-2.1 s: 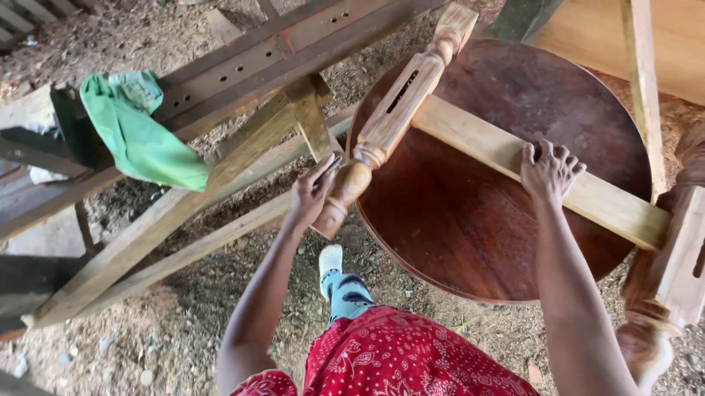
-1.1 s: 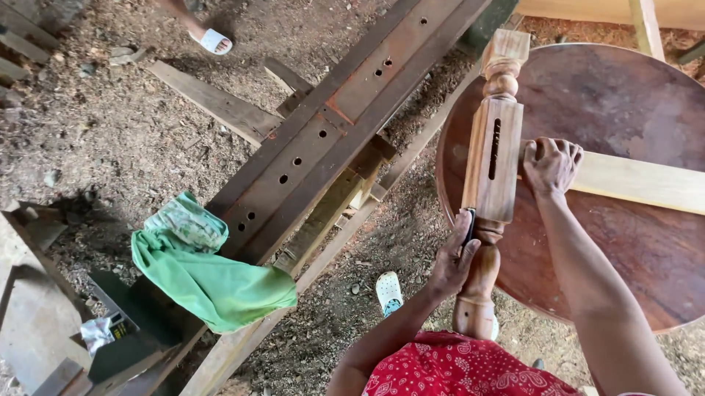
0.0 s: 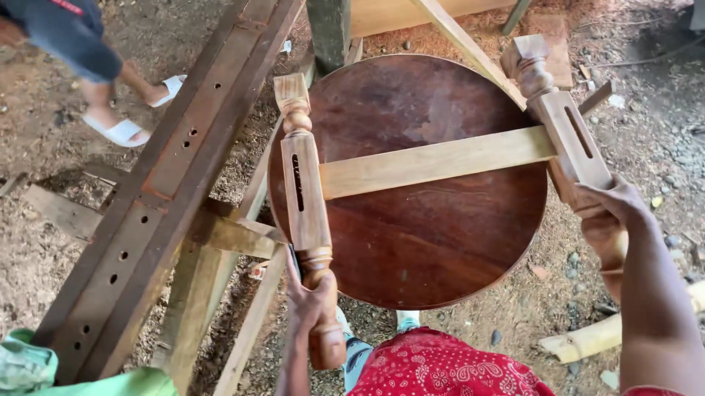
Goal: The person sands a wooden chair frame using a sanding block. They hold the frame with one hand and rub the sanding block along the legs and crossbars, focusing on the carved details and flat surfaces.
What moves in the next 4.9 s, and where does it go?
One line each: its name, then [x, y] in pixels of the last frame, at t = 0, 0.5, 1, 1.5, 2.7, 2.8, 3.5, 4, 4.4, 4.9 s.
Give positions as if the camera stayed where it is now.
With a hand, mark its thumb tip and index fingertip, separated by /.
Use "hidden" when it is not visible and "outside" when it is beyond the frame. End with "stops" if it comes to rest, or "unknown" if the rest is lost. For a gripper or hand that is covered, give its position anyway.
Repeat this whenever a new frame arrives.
wooden chair frame with two turned legs: [437, 161] [440, 157] [428, 154] [423, 152] [419, 142] [422, 140] [422, 140] [419, 141] [411, 144] [417, 146]
small dark sanding block: [294, 263] [296, 271] [294, 284] [285, 275] [281, 177] [267, 155] [295, 227] [267, 163] [286, 251] [260, 151]
left hand: [329, 275]/[284, 244] [331, 281]/[287, 252] [331, 291]/[282, 265] [320, 282]/[274, 261] [279, 183]/[281, 166] [271, 156]/[264, 140] [293, 237]/[289, 217] [268, 167]/[257, 151] [284, 263]/[280, 243] [256, 156]/[257, 140]
right hand: [577, 189]/[601, 176] [583, 180]/[608, 168] [567, 164]/[589, 152] [403, 182]/[409, 146] [320, 155]/[349, 160] [320, 154]/[348, 160] [321, 153]/[347, 163] [318, 154]/[343, 161] [320, 156]/[346, 162] [327, 153]/[357, 160]

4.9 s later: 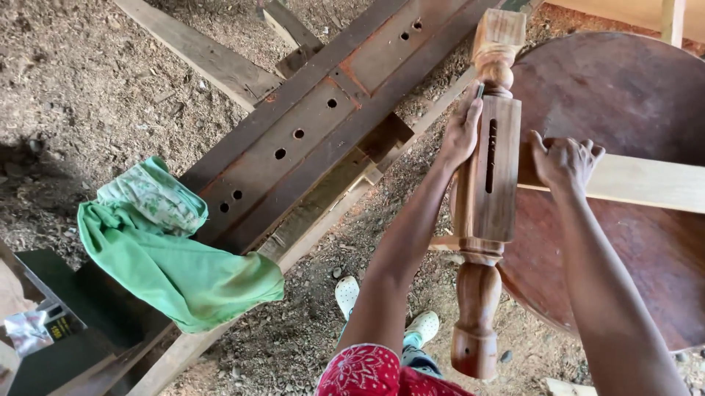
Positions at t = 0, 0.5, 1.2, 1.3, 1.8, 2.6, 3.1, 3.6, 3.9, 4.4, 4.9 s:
wooden chair frame with two turned legs: [661, 184] [656, 179] [653, 178] [654, 176] [652, 180] [658, 175] [651, 176] [652, 175] [649, 172] [644, 172] [642, 174]
small dark sanding block: [478, 96] [468, 213] [475, 222] [478, 214] [465, 114] [473, 92] [460, 236] [468, 95] hidden hidden hidden
left hand: [477, 100]/[475, 80] [460, 222]/[462, 195] [469, 227]/[471, 203] [471, 227]/[475, 205] [462, 121]/[460, 111] [467, 89]/[468, 83] [465, 236]/[458, 208] [467, 93]/[471, 79] [480, 208]/[471, 176] [472, 176]/[460, 145] [502, 102]/[474, 74]
right hand: [530, 134]/[549, 157] [526, 134]/[542, 155] [526, 135]/[539, 165] [526, 133]/[540, 162] [526, 131]/[540, 156] [529, 129]/[545, 155] [528, 132]/[542, 157] [528, 129]/[538, 153] [527, 126]/[543, 155] [525, 127]/[536, 154] [524, 126]/[536, 150]

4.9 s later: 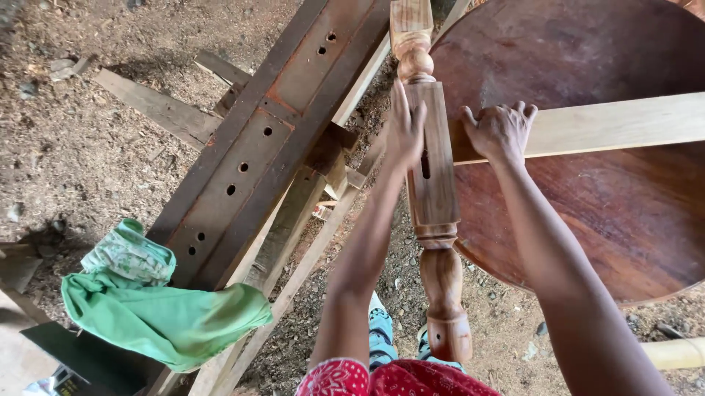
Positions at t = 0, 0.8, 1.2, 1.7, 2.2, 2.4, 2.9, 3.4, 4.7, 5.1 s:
wooden chair frame with two turned legs: [590, 128] [617, 118] [605, 118] [599, 123] [585, 121] [589, 121] [587, 125] [597, 127] [629, 125] [656, 148]
small dark sanding block: hidden hidden hidden hidden [398, 201] hidden hidden hidden [400, 210] [380, 263]
left hand: [422, 98]/[395, 76] [428, 64]/[399, 39] [419, 187]/[386, 163] [414, 149]/[394, 130] [383, 189]/[390, 166] [397, 147]/[379, 106] [450, 198]/[422, 163] [433, 62]/[403, 31] [405, 204]/[381, 188] [370, 248]/[380, 231]
right hand: [461, 110]/[483, 129] [461, 104]/[478, 121] [456, 108]/[477, 128] [462, 108]/[482, 123] [457, 107]/[479, 126] [459, 106]/[479, 131] [459, 105]/[479, 123] [466, 101]/[483, 124] [450, 271]/[463, 219] [472, 301]/[442, 304]

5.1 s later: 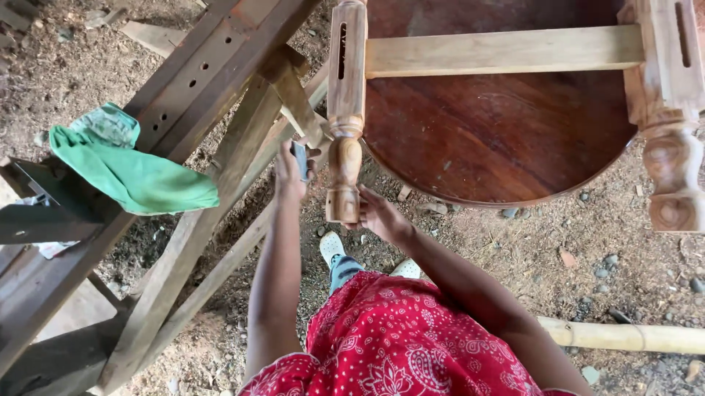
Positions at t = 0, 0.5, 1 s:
wooden chair frame with two turned legs: [504, 52] [480, 51] [483, 59]
small dark sanding block: [300, 161] [325, 166] [327, 166]
left hand: [287, 140]/[305, 137] [336, 174]/[315, 156] [340, 188]/[324, 156]
right hand: [361, 189]/[341, 194] [347, 188]/[339, 186] [646, 202]/[695, 196]

